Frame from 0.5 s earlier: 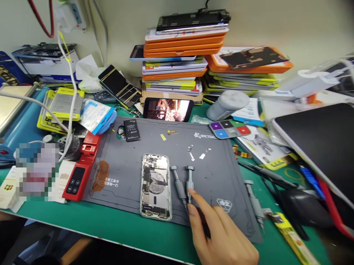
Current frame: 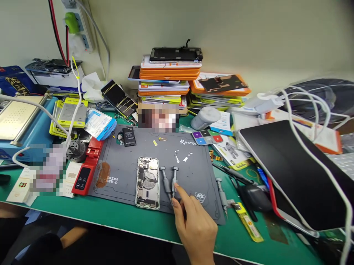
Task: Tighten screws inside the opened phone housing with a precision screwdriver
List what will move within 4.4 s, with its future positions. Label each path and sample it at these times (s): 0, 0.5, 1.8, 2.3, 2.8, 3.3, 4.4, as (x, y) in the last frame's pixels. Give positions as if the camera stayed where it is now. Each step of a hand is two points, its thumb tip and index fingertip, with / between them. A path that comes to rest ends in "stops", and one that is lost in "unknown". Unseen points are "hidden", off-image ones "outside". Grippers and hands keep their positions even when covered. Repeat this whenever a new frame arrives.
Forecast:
opened white phone housing: (148, 183) (148, 183) (147, 180) (147, 178) stops
right hand: (172, 198)/(175, 186) (172, 199)/(175, 187) (164, 184)/(166, 176) (165, 185)/(166, 175) (166, 184)/(167, 175) (167, 188)/(168, 176) (174, 216)/(170, 223)

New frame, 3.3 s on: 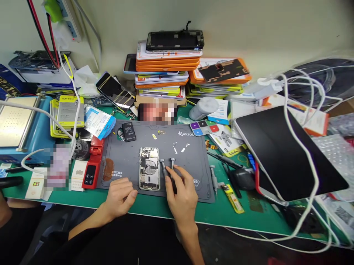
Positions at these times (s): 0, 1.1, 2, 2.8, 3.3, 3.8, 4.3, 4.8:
right hand: (168, 179)/(168, 169) (174, 202)/(171, 207) (172, 201)/(169, 207) (171, 198)/(167, 203) (171, 197)/(168, 203) (181, 210)/(170, 195) (166, 160)/(164, 146) (155, 137)/(158, 128)

